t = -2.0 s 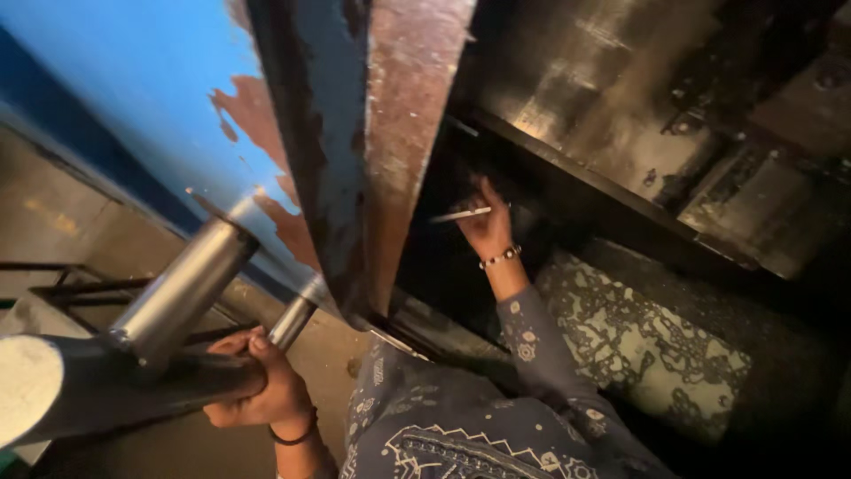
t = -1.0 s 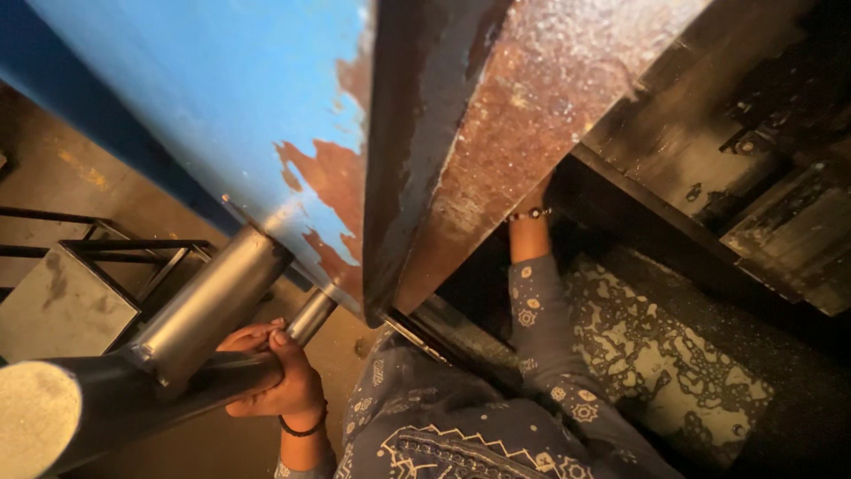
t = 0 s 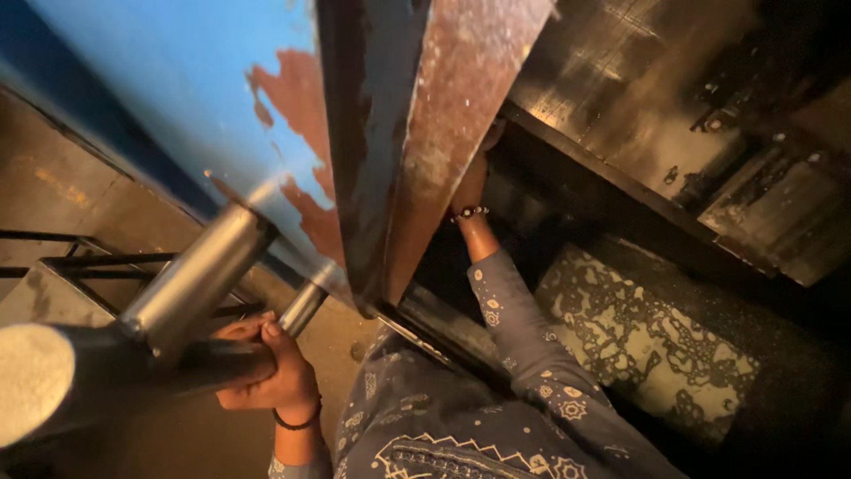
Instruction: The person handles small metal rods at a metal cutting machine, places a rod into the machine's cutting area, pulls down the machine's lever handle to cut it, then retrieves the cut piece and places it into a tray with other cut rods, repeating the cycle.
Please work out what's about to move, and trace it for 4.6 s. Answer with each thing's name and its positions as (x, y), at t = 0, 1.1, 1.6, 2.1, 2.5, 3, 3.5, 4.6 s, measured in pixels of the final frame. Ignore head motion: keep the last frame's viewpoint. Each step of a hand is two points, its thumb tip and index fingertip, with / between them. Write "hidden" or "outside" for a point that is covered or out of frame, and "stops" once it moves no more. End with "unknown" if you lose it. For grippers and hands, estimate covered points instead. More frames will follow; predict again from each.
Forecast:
blue sliding machine door with chipped paint: (259, 173) (261, 326) (339, 405) outside outside outside hidden hidden
left hand: (266, 320)/(261, 326) (220, 381)/(195, 353) unknown
right hand: (446, 134)/(445, 128) outside outside outside outside outside outside outside

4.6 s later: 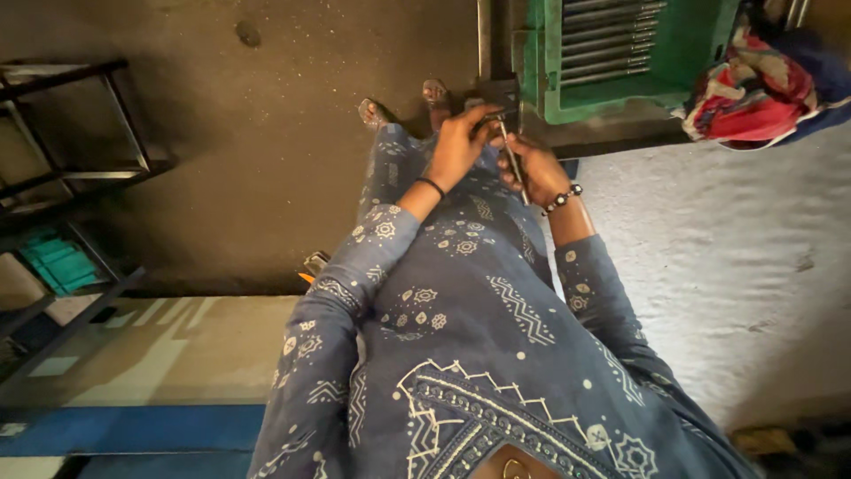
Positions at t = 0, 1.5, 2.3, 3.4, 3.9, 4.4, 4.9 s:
small steel rod: (513, 161) (630, 155) hidden hidden hidden hidden hidden
small dark metal gauge: (495, 117) (525, 121) hidden hidden hidden hidden hidden
left hand: (490, 124)/(498, 106) (528, 134)/(535, 119) (324, 162)/(328, 152) (135, 263)/(132, 257) (30, 315)/(27, 310) outside outside
right hand: (513, 136)/(495, 147) (644, 136)/(634, 129) outside (77, 266)/(83, 262) outside/(3, 319) outside outside

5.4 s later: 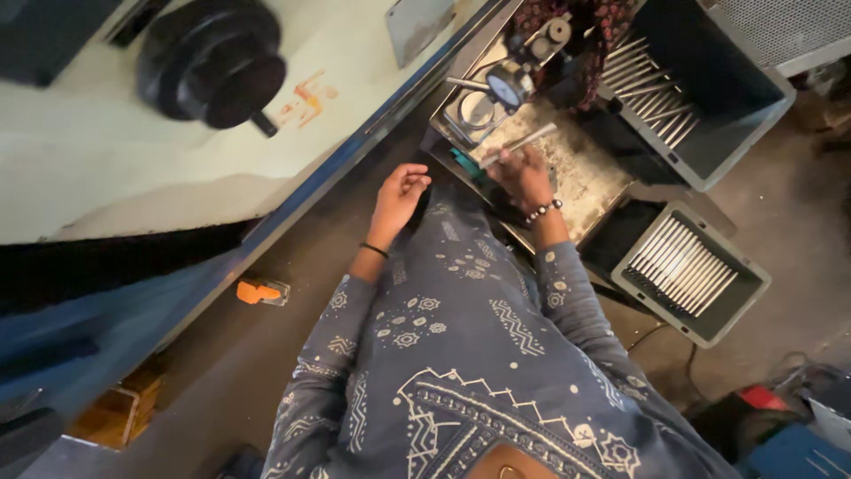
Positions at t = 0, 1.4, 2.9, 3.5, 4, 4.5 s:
small steel rod: (519, 145) (491, 104) (568, 185) (555, 187) (549, 177) (595, 182)
U-shaped metal snap gauge: (552, 170) (552, 170) (528, 183) (549, 183) (545, 175) (549, 181)
left hand: (427, 175)/(428, 163) (381, 205)/(380, 192) (532, 180)/(533, 169) (557, 180)/(560, 172) (555, 173)/(557, 163) (553, 182)/(553, 175)
right hand: (495, 138)/(498, 134) (478, 102)/(478, 79) (566, 175)/(555, 190) (557, 177)/(544, 194) (552, 166)/(546, 188) (606, 158)/(588, 190)

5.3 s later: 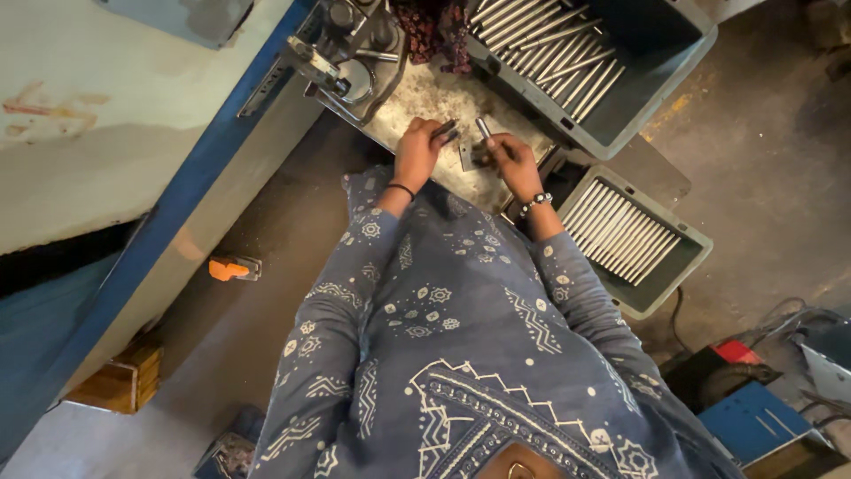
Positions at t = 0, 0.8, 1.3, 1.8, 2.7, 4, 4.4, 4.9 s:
blue sliding machine door with grid windows: (47, 346) (47, 346) (47, 346) (47, 346) (47, 346) (47, 346) outside outside
small steel rod: (491, 142) (491, 149) (575, 214) (605, 231) hidden hidden hidden hidden
flat notched metal gauge: (444, 130) (486, 139) (430, 119) (434, 120) hidden hidden hidden (396, 119)
left hand: (453, 125)/(450, 111) (500, 108)/(509, 124) (426, 114)/(426, 85) (424, 124)/(420, 92) (357, 147)/(354, 139) outside outside outside
right hand: (479, 125)/(474, 130) (484, 138)/(482, 145) (564, 196)/(565, 207) (605, 224)/(624, 211) (574, 33)/(565, 26) outside outside outside

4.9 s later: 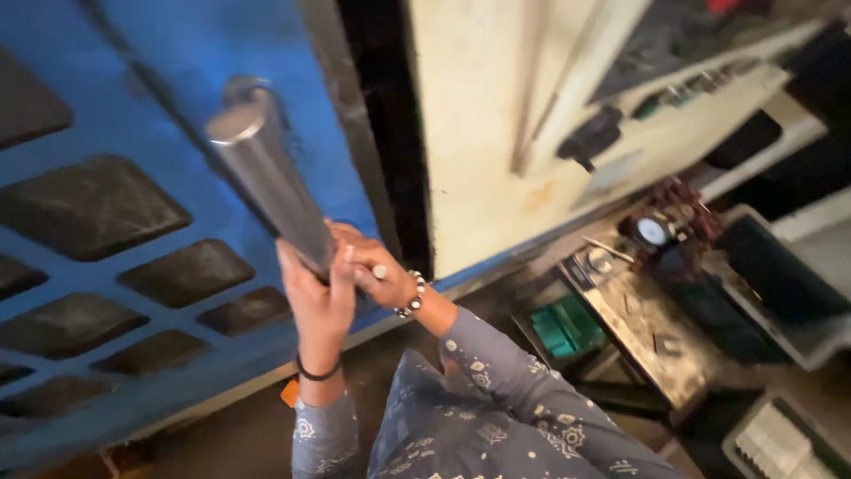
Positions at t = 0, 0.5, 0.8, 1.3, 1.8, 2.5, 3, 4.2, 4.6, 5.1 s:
blue sliding machine door with grid windows: (173, 220) (176, 241) (140, 247) (185, 226) (202, 226) (203, 222) (189, 225) (222, 243) (235, 239) (233, 239)
small steel rod: (370, 270) (343, 268) (324, 262) (356, 263) (380, 260) (384, 256) (378, 254) (372, 265) stops
left hand: (347, 248)/(316, 228) (321, 231)/(286, 219) (309, 230)/(274, 218) (338, 222)/(301, 218) (367, 224)/(329, 216) (371, 221)/(335, 210) (365, 219)/(328, 206) (365, 227)/(319, 211) stops
right hand: (353, 272)/(342, 267) (318, 271)/(294, 248) (301, 266)/(275, 245) (331, 265)/(308, 247) (350, 258)/(330, 238) (356, 254)/(335, 236) (351, 253)/(328, 234) (345, 267)/(324, 243) stops

